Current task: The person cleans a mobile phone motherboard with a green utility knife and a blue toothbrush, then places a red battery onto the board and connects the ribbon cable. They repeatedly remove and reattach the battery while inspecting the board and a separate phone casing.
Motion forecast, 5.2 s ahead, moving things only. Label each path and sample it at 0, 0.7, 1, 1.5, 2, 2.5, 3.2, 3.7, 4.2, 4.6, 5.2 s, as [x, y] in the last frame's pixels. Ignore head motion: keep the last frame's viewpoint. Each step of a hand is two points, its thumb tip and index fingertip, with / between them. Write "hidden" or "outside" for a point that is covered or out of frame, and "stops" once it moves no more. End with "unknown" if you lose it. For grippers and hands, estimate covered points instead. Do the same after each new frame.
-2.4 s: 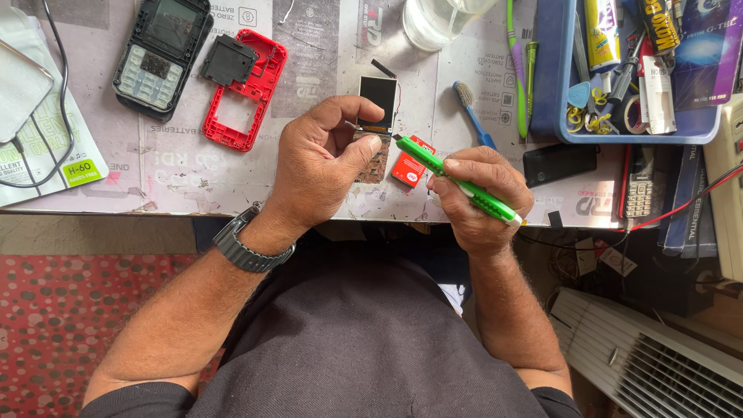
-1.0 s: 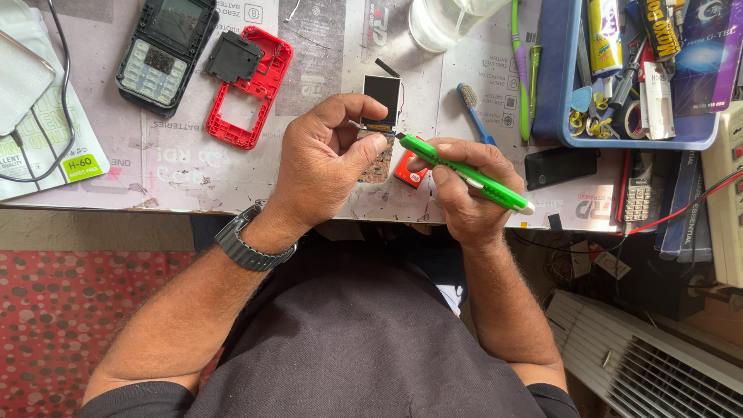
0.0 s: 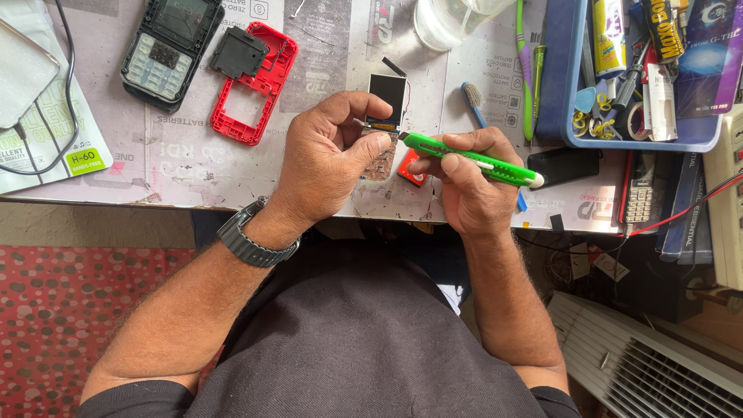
green utility knife: [470, 160] [472, 152] [474, 159] [472, 176] [452, 199] [437, 207] [490, 124] stops
phone motherboard with screen: [382, 128] [386, 128] [389, 128] [391, 130] [391, 131] [391, 134] [389, 135] [391, 134] [398, 135] [394, 130] [388, 130]
left hand: [388, 139]/[387, 110] [391, 138]/[390, 111] [395, 139]/[394, 113] [396, 141]/[395, 115] [396, 142]/[397, 116] [397, 140]/[395, 120] [394, 139]/[394, 119] [398, 139]/[399, 127] [398, 149]/[404, 126] [389, 147]/[394, 128] [384, 143]/[385, 139]
right hand: [451, 156]/[451, 144] [452, 152]/[452, 139] [449, 158]/[452, 144] [442, 168]/[449, 157] [425, 181]/[427, 179] [418, 195]/[411, 189] [490, 150]/[486, 136] [402, 163]/[409, 145] [407, 151]/[417, 152] [400, 149]/[408, 149] [392, 155]/[401, 153]

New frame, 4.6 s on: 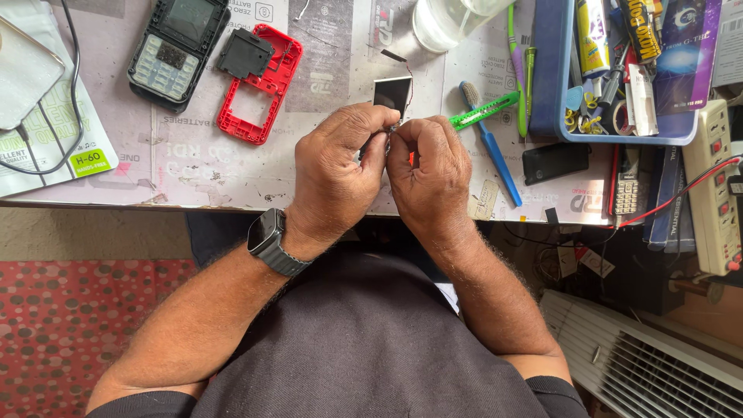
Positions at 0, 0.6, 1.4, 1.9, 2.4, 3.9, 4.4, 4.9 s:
phone motherboard with screen: [389, 116] [383, 116] [380, 102] [377, 102] [374, 97] [374, 91] stops
left hand: [384, 133]/[390, 112] [379, 130]/[381, 124] [380, 119]/[382, 101] [380, 123]/[384, 116] [376, 123]/[378, 114] [374, 122]/[376, 107] [380, 117]/[384, 104] [375, 119]/[380, 104]
right hand: [394, 135]/[403, 134] [386, 142]/[396, 139] [385, 135]/[393, 115] [389, 143]/[401, 122] [405, 147]/[426, 128] [425, 144]/[446, 129] [399, 140]/[427, 116] [391, 137]/[419, 109]

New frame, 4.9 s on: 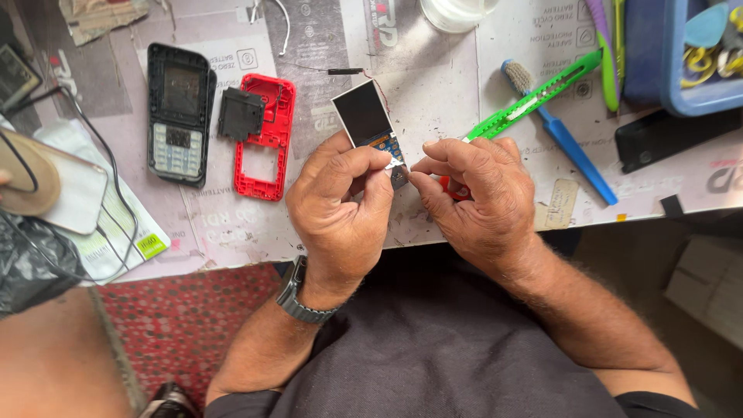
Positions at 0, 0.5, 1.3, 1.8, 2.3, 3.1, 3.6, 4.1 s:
green utility knife: [534, 100] [534, 100] [534, 100] [534, 100] [517, 125] [505, 138] stops
blue toothbrush: [560, 132] [560, 132] [560, 132] [560, 132] [560, 132] [564, 124] [501, 168] [632, 20]
phone motherboard with screen: [373, 136] [377, 128] [376, 130] [379, 140] [375, 153] [376, 152] [375, 157] [391, 161]
left hand: [383, 166]/[381, 154] [388, 155]/[388, 148] [387, 158]/[387, 151] [385, 169]/[388, 164] [378, 178]/[380, 178] [375, 176]/[383, 173] [373, 182]/[381, 179] [390, 180]/[395, 176]
right hand: [410, 179]/[434, 149] [412, 171]/[427, 162] [412, 180]/[425, 170] [525, 155]/[531, 138] [525, 143]/[519, 121] [542, 132]/[569, 131] [484, 198]/[494, 174] outside

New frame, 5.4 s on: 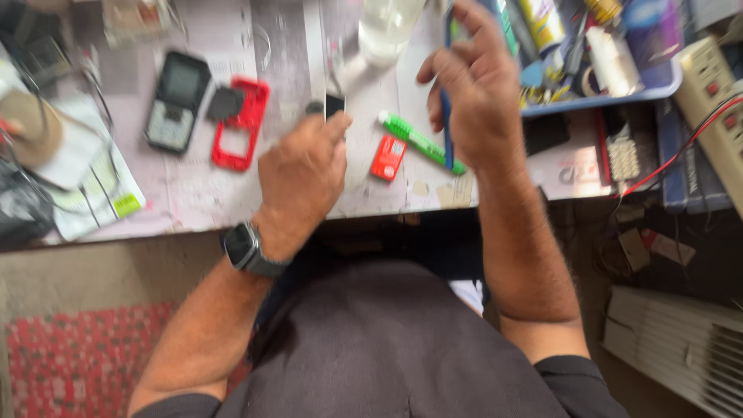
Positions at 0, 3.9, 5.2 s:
blue toothbrush: [448, 99] [439, 68] [415, 14]
phone motherboard with screen: [334, 114] [318, 133] [318, 133]
clear spray bottle: [389, 23] outside outside
left hand: [343, 149]/[346, 124] outside outside
right hand: [440, 56]/[449, 9] [438, 73]/[450, 69] outside

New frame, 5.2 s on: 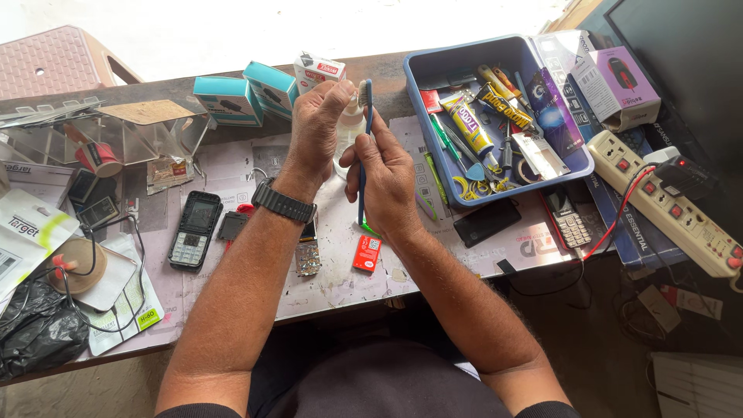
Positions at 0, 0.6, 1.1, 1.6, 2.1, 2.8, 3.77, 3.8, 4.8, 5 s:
blue toothbrush: [365, 153] [364, 153] [364, 156] [396, 193] [358, 228] [334, 229] [347, 226] [347, 226] [338, 232] [332, 239]
phone motherboard with screen: [306, 244] [306, 244] [306, 244] [306, 244] [306, 244] [303, 239] [319, 233] [320, 232] [309, 228] [308, 228]
clear spray bottle: [348, 130] [350, 130] [347, 132] [346, 155] stops
left hand: [351, 70]/[360, 94] [352, 71]/[365, 93] [349, 71]/[365, 85] [298, 165]/[283, 147] [323, 263]/[282, 243] [306, 264]/[280, 233] [312, 244]/[304, 230] [312, 244]/[304, 230] [310, 239]/[300, 231] [307, 238]/[298, 230]
right hand: [364, 137]/[362, 107] [363, 135]/[363, 104] [361, 137]/[358, 106] [394, 186]/[388, 159] [360, 240]/[352, 223] [327, 233]/[326, 215] [330, 254]/[335, 212] [330, 255]/[334, 211] [320, 241]/[329, 210] [315, 246]/[321, 217]

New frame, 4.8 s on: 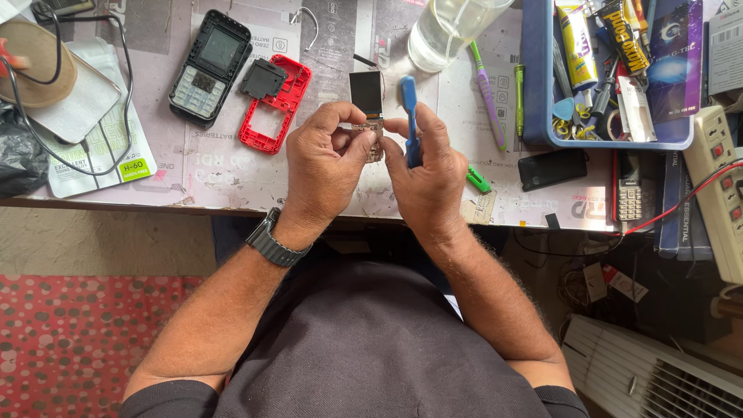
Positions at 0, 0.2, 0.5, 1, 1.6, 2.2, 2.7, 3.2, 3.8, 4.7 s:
blue toothbrush: [413, 134] [406, 139] [417, 126] [430, 135] [418, 135] [390, 110] [386, 120] [431, 151] [393, 153] [390, 146]
phone motherboard with screen: [369, 117] [369, 117] [368, 121] [365, 118] [365, 115] [367, 108] [362, 108] [359, 106] stops
left hand: [372, 131]/[364, 118] [371, 129]/[364, 116] [371, 126]/[364, 122] [358, 124]/[356, 114] [358, 123]/[358, 116] [358, 127]/[360, 115] [366, 127]/[355, 113] [350, 119]/[350, 109] [350, 122]/[348, 112] [346, 119]/[344, 110]
right hand: [383, 137]/[415, 101] [378, 141]/[407, 107] [379, 147]/[407, 106] [423, 161]/[417, 114] [383, 154]/[398, 138] [367, 134]/[377, 138] [367, 143]/[370, 139] [419, 173]/[428, 124] [398, 186]/[394, 141] [393, 179]/[391, 134]

